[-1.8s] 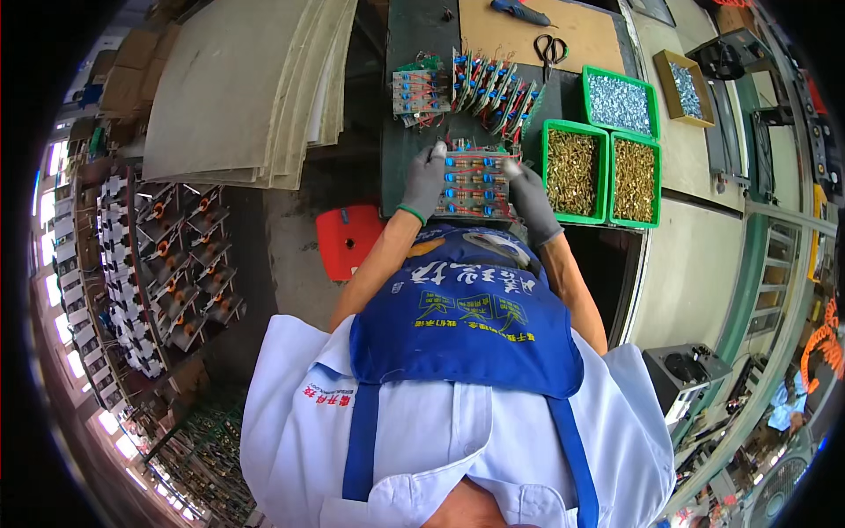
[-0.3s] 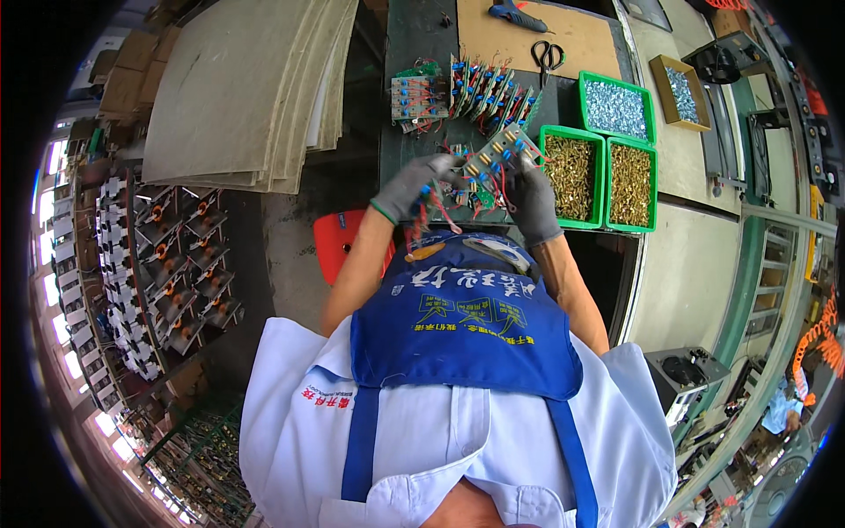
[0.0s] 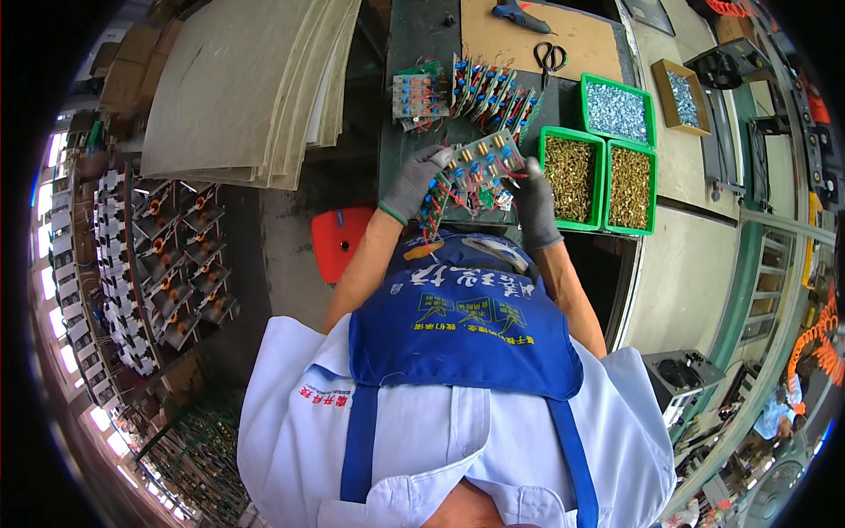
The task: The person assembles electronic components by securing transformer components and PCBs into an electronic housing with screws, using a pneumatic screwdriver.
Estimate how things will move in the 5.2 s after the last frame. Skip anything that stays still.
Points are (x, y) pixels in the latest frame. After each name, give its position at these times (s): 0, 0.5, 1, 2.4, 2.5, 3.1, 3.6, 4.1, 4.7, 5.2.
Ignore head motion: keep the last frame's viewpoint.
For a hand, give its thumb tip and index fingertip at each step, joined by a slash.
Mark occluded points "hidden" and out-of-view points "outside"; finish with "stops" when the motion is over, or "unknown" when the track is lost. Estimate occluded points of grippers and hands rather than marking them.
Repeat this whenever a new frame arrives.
green circuit board panel with red wires: (473, 169) (462, 183) (453, 189) (440, 210) (440, 210) (441, 207) (457, 204) (492, 194) (469, 198) (478, 200)
left hand: (446, 151)/(457, 152) (451, 167)/(466, 166) (451, 176)/(461, 173) (448, 189)/(455, 189) (448, 189)/(456, 189) (446, 185)/(451, 183) (461, 181)/(472, 180) (504, 169)/(512, 168) (477, 176)/(488, 177) (485, 177)/(498, 179)
right hand: (533, 160)/(509, 156) (501, 155)/(488, 166) (507, 161)/(492, 162) (486, 197)/(488, 201) (485, 197)/(488, 201) (507, 169)/(524, 167) (560, 124)/(536, 120) (537, 120)/(523, 134) (499, 174)/(490, 173) (508, 185)/(495, 180)

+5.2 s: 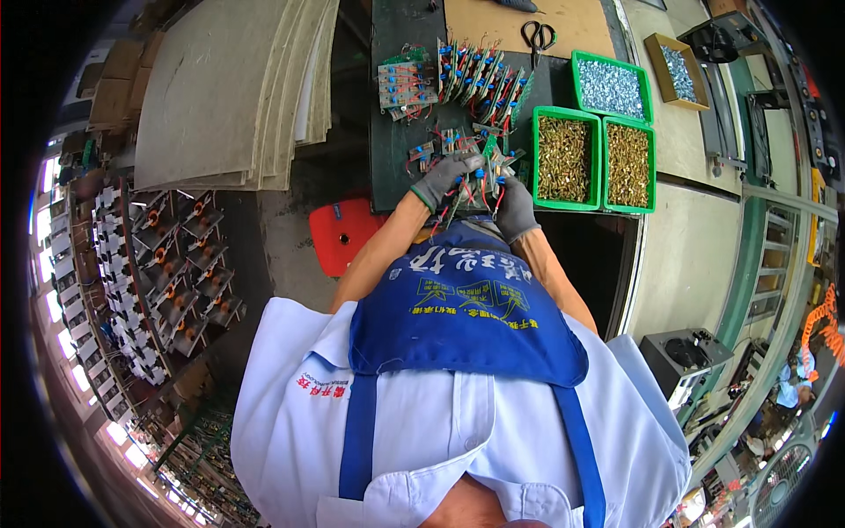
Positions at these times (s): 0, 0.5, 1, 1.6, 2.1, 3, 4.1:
green circuit board panel with red wires: (473, 186) (471, 180) (459, 164) (465, 184) (468, 181) (469, 181) (497, 162)
left hand: (478, 162)/(491, 164) (474, 137)/(465, 138) (445, 148)/(461, 148) (464, 169)/(479, 166) (460, 160)/(470, 155) (459, 169)/(467, 162) (479, 149)/(471, 144)
right hand: (502, 170)/(488, 165) (504, 160)/(500, 162) (490, 159)/(480, 159) (494, 159)/(479, 163) (478, 163)/(469, 175) (481, 169)/(475, 177) (521, 145)/(526, 148)

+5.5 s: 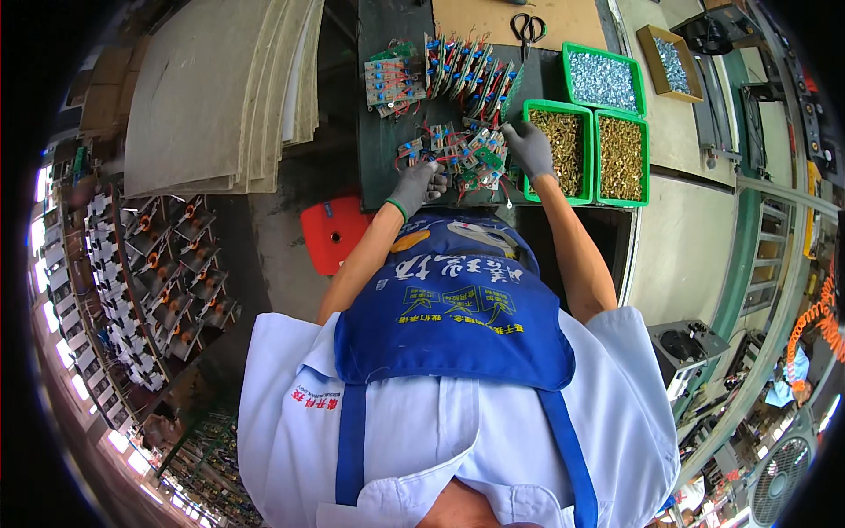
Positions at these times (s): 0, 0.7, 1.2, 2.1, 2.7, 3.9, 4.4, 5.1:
green circuit board panel with red wires: (506, 92) (516, 89) (519, 89) (496, 134) (455, 165) (455, 172) (452, 190) (424, 182)
left hand: (434, 164)/(442, 171) (440, 166)/(448, 171) (491, 125)/(496, 129) (465, 97)/(491, 94) (423, 127)/(424, 147) (444, 153)/(461, 153) (440, 163)/(456, 162) (415, 157)/(427, 155)
right hand: (506, 128)/(516, 127) (509, 96)/(517, 104) (521, 102)/(524, 106) (536, 142)/(517, 131) (496, 139)/(476, 147) (497, 142)/(481, 147) (493, 156)/(474, 165) (461, 170)/(467, 171)

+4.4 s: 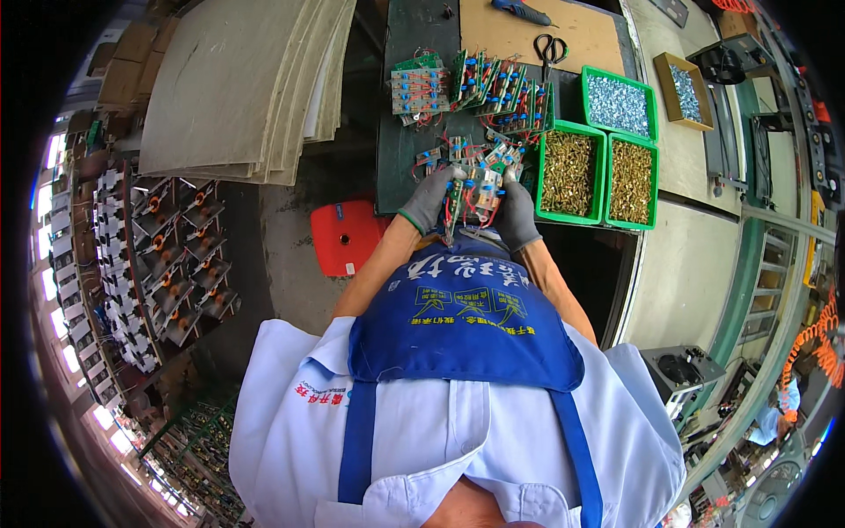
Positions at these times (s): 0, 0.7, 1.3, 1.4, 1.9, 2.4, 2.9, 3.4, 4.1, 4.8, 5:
green circuit board panel with red wires: (473, 197) (442, 189) (440, 190) (442, 187) (450, 192) (458, 187) (454, 190) (459, 182) (459, 187) (467, 194) (465, 202)
left hand: (459, 172)/(474, 173) (434, 164)/(445, 164) (436, 160)/(447, 160) (436, 159)/(448, 157) (460, 158)/(467, 157) (456, 155)/(458, 156) (450, 141)/(450, 136) (447, 160)/(460, 155) (456, 165)/(463, 159) (458, 172)/(467, 170) (457, 178)/(466, 178)
right hand: (510, 170)/(491, 177) (477, 182)/(482, 183) (513, 148)/(526, 149) (525, 141)/(538, 144) (481, 154)/(474, 164) (496, 157)/(487, 165) (466, 162)/(459, 166) (483, 156)/(475, 161) (469, 168)/(464, 171) (472, 179)/(467, 181) (473, 186)/(462, 186)

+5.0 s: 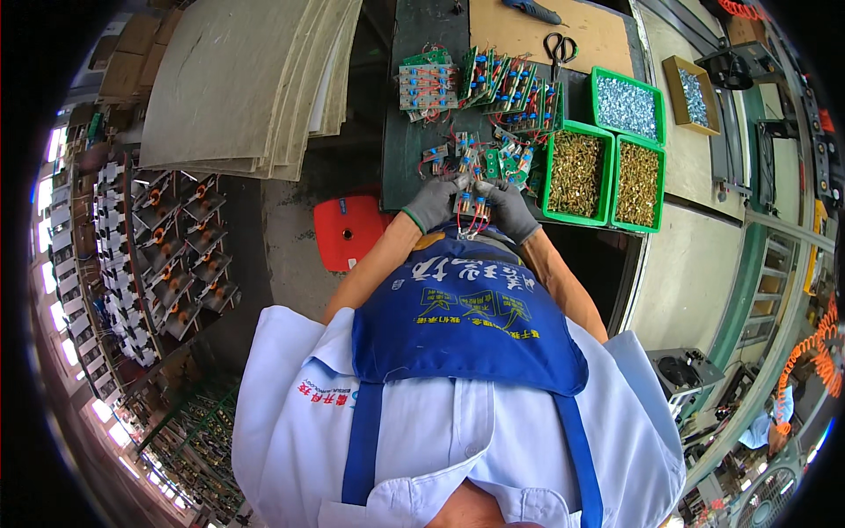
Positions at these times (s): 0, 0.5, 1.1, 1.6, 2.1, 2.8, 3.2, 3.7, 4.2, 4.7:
green circuit board panel with red wires: (473, 201) (477, 175) hidden hidden hidden hidden hidden hidden hidden hidden
green circuit board panel with red wires: (554, 107) (554, 107) (554, 107) (556, 110) (572, 106) (539, 129) (492, 145) (476, 155) (451, 158) (485, 143)
left hand: (464, 176)/(473, 177) (466, 150)/(476, 150) (459, 167)/(456, 165) (469, 169)/(467, 165) (476, 170)/(475, 163) (488, 147)/(491, 145) (461, 135)/(467, 133) (426, 145)/(449, 158) (419, 150)/(440, 148) (418, 158)/(405, 160)
right hand: (481, 185)/(469, 185) (496, 153)/(485, 150) (562, 128)/(567, 132) (561, 117)/(565, 119) (582, 108)/(587, 111) (562, 137)/(560, 136) (538, 144)/(526, 136) (517, 154)/(506, 157) (492, 164)/(480, 170) (525, 145)/(513, 152)

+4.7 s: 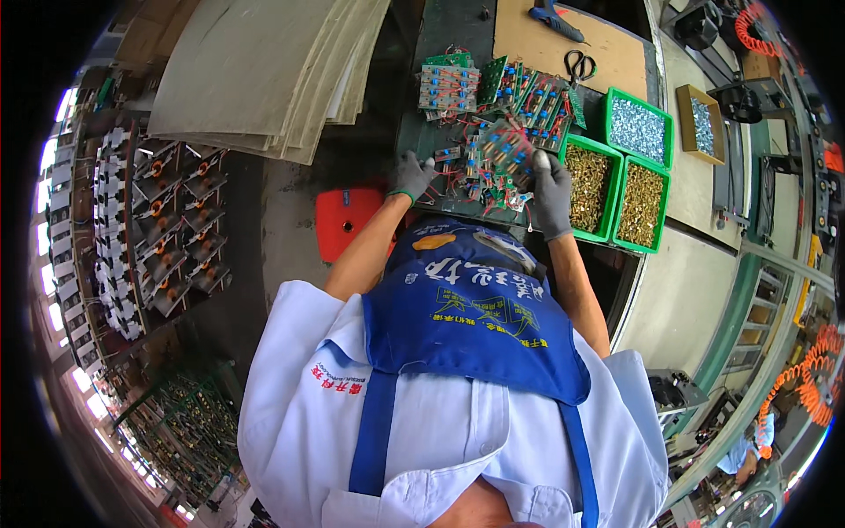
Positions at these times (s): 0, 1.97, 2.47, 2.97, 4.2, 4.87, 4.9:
green circuit board panel with red wires: (504, 148) (489, 181) (488, 187) (494, 183) hidden hidden hidden
left hand: (430, 157)/(416, 157) (484, 196)/(487, 166) (488, 167)/(492, 170) (488, 164)/(491, 170) (466, 181)/(464, 184) (475, 182)/(477, 186) (475, 178)/(476, 182)
right hand: (540, 155)/(528, 161) (513, 171)/(496, 168) (503, 174)/(496, 179) (512, 170)/(500, 174) (485, 169)/(476, 178) (503, 170)/(487, 176) (499, 172)/(485, 178)

